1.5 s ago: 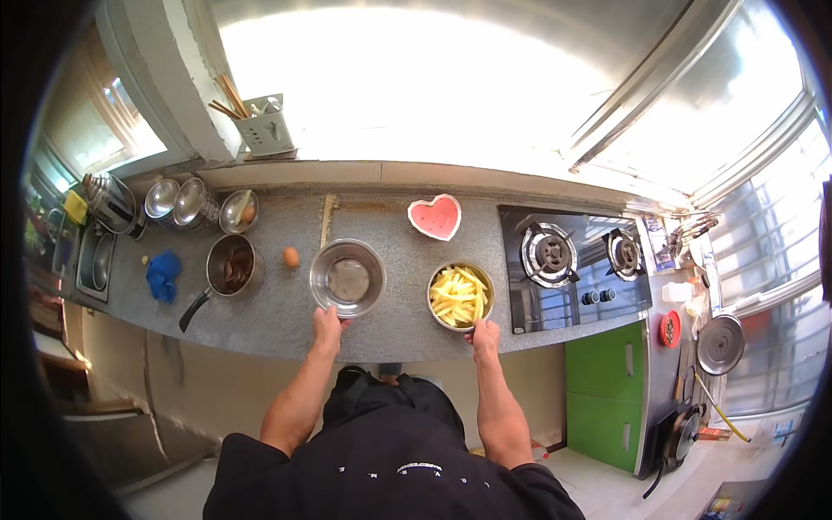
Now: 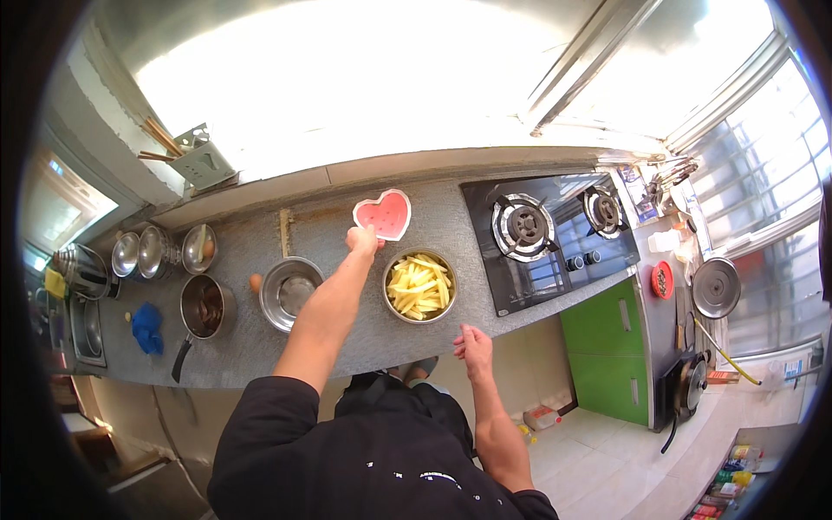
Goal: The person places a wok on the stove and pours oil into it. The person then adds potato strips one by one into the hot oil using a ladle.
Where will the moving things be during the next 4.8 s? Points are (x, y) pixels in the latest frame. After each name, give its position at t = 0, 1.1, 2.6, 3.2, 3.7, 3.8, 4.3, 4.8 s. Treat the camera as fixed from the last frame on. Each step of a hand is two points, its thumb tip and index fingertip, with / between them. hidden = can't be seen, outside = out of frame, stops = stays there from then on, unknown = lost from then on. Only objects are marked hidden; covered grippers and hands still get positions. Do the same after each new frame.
pink heart-shaped bowl: (383, 214) (313, 229) stops
steel pot with glass lid: (693, 382) (693, 382) (693, 382) (687, 385) (711, 359) (708, 349) (683, 322) (673, 321)
left hand: (371, 226)/(374, 233) (473, 253)/(475, 248) (692, 355)/(688, 353) (688, 355)/(683, 353) (704, 331)/(699, 330) (698, 322)/(693, 322) (665, 301)/(662, 300) (657, 302)/(652, 301)
right hand: (465, 327)/(458, 329) (584, 325)/(573, 319) (684, 418)/(680, 420) (683, 414)/(680, 415) (714, 391)/(714, 387) (714, 380)/(713, 375) (696, 340)/(692, 339) (681, 339)/(680, 337)

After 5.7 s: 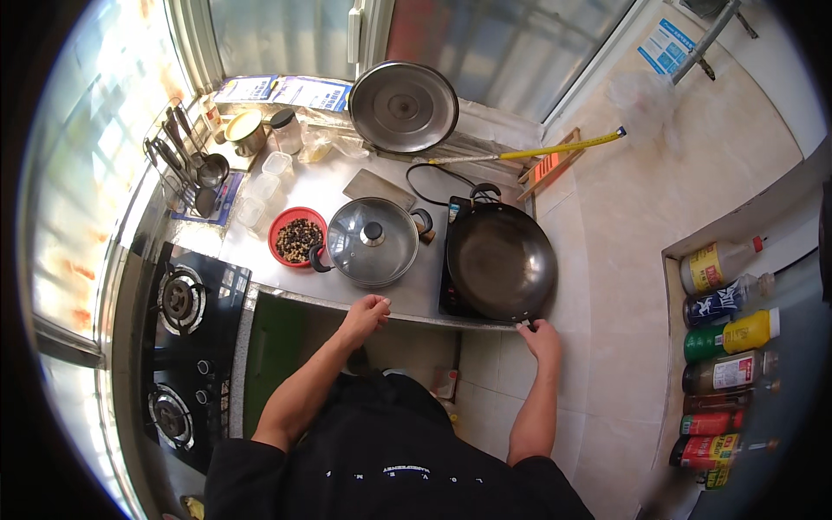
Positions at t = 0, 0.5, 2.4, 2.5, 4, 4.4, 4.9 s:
black wok with long handle: (501, 261) (499, 261) (156, 423) stops
stove knob: (202, 396) (202, 396) (202, 396) (202, 396) (209, 388) stops
left hand: (389, 301)/(389, 306) (379, 341)/(382, 341) (200, 476)/(202, 470) (201, 475)/(203, 470) (213, 448)/(229, 455) (213, 459)/(231, 453) (215, 467)/(229, 458)
right hand: (521, 327)/(538, 324) (520, 345)/(523, 347) (215, 439)/(217, 428) (215, 440)/(216, 430) (207, 395)/(207, 384) (210, 389)/(209, 384) (210, 386)/(208, 384)

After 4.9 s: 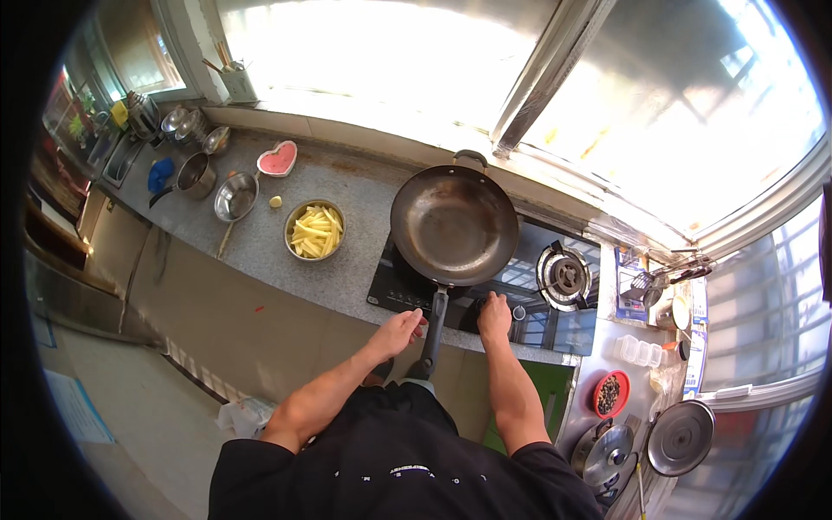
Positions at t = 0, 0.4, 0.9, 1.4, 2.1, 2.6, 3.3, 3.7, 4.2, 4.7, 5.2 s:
stove knob: (491, 305) (491, 305) (491, 305) (491, 304) (491, 304) (497, 303) (502, 299) (504, 295) (508, 292) hidden hidden
left hand: (418, 311)/(425, 326) (419, 309)/(425, 323) (422, 314)/(424, 325) (420, 319)/(424, 326) (407, 336)/(412, 342) (362, 348)/(368, 353) (342, 360)/(349, 361) (344, 368)/(351, 370) stops
right hand: (490, 305)/(490, 302) (490, 303)/(490, 301) (489, 302)/(490, 301) (489, 302)/(490, 301) (491, 301)/(492, 299) (494, 304)/(499, 298) (498, 303)/(504, 296) (501, 299)/(506, 294) (504, 296)/(507, 292) (506, 292)/(512, 291) (512, 309)/(523, 300)

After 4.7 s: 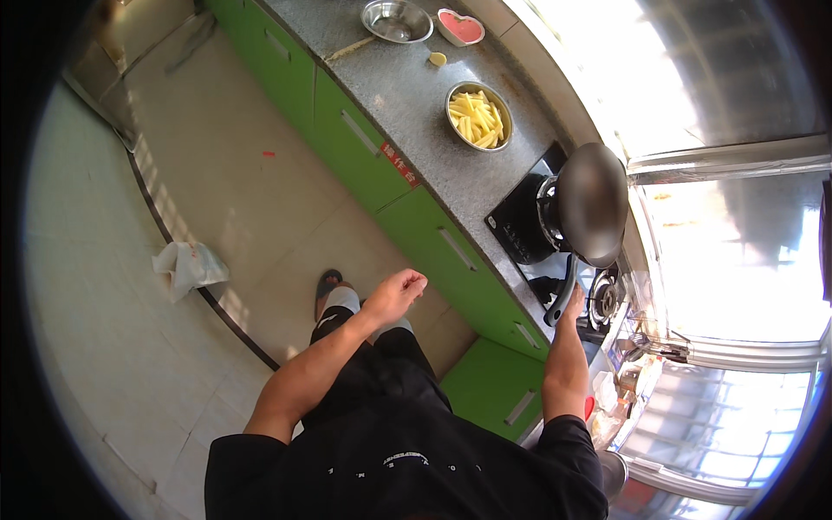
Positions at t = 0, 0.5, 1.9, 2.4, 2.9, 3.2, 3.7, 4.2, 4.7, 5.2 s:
left hand: (424, 283)/(424, 285) (417, 283)/(417, 286) (620, 447)/(618, 440) (636, 493)/(634, 489) (638, 517)/(634, 515) outside outside (649, 519)/(646, 517) (659, 492)/(656, 489) (666, 457)/(663, 455)
right hand: (564, 284)/(567, 286) (554, 301)/(565, 299) (621, 494)/(619, 489) outside outside outside outside outside outside (667, 488)/(663, 491)

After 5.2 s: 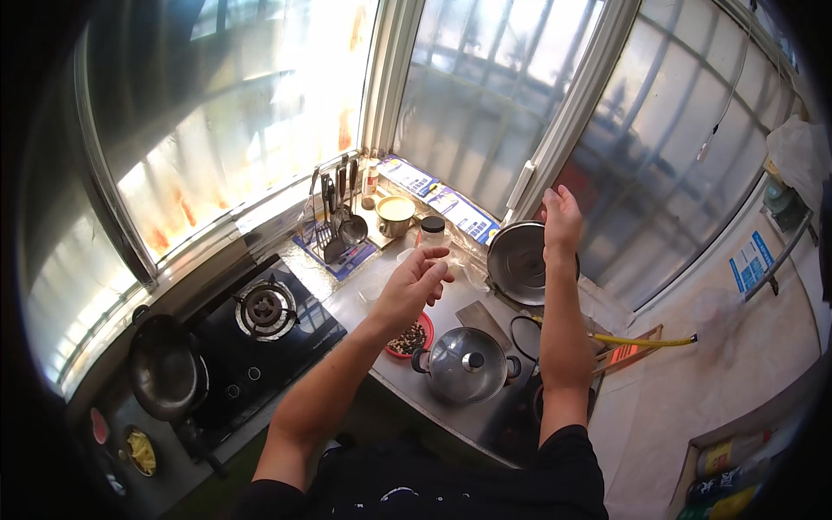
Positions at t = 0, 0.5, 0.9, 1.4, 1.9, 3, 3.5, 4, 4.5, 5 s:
metal oil pot: (395, 220) (395, 220) (395, 220) (395, 220) (395, 220) (381, 225) (333, 267) (278, 322) (243, 358) (237, 381)
cream round lid: (395, 208) (395, 208) (395, 208) (395, 208) (395, 208) (384, 196) (353, 219) (293, 284) (258, 322) (252, 342)
small steel ladle: hidden hidden hidden hidden hidden (380, 231) (346, 279) (304, 337) (273, 368) (267, 385)
left hand: (443, 264)/(447, 255) (369, 264)/(375, 259) (364, 242)/(366, 242) (376, 236)/(375, 240) (383, 234)/(383, 238) (373, 232)/(371, 249) (320, 280)/(319, 301) (269, 339)/(272, 360) (240, 377)/(249, 396) (238, 404)/(252, 421)
right hand: (550, 192)/(559, 188) (471, 221)/(482, 217) (422, 229)/(432, 224) (398, 230)/(402, 222) (399, 230)/(398, 229) (393, 225)/(394, 225) (376, 253)/(375, 251) (342, 305)/(336, 303) (306, 323)/(299, 322) (295, 339)/(289, 338)

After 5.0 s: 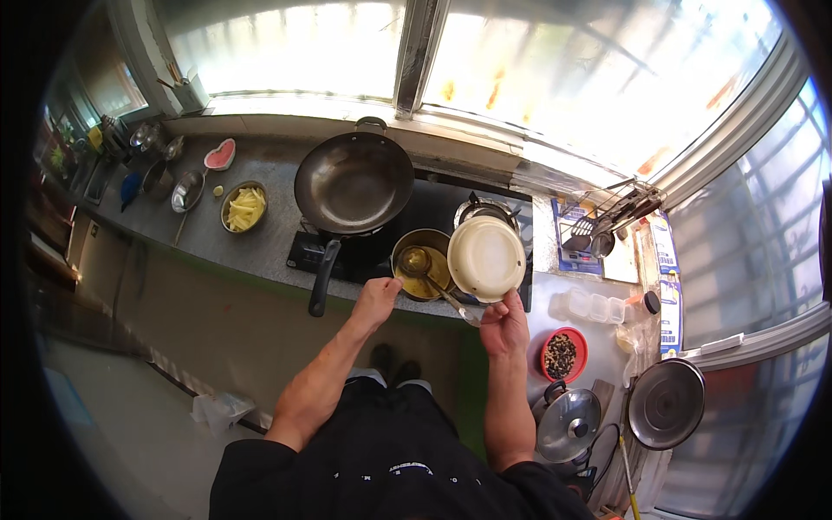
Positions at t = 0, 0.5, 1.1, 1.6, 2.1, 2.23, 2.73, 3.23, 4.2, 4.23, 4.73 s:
metal oil pot: (425, 264) (411, 264) (414, 273) (413, 280) (406, 292) (394, 291) (292, 285) (242, 277) (271, 239) stops
cream round lid: (486, 259) (488, 258) (478, 284) (468, 287) stops
small steel ladle: (443, 291) (429, 291) (431, 298) (431, 307) (425, 324) (415, 327) (314, 327) (263, 310) (284, 260) stops
left hand: (400, 278)/(394, 299) (386, 279)/(381, 300) (391, 288)/(384, 309) (390, 298)/(382, 318) (379, 311)/(372, 332) (366, 311)/(359, 333) (270, 302)/(266, 323) (230, 292)/(226, 311) (259, 254)/(260, 269) stops
right hand: (515, 289)/(510, 283) (513, 289)/(509, 285) (491, 304)/(491, 306) (479, 307)/(476, 309) (481, 304)/(475, 312) (484, 305)/(475, 315) (428, 307)/(415, 310) (300, 299)/(293, 303) (270, 276)/(270, 277) (269, 275)/(269, 276) (266, 268)/(264, 269)

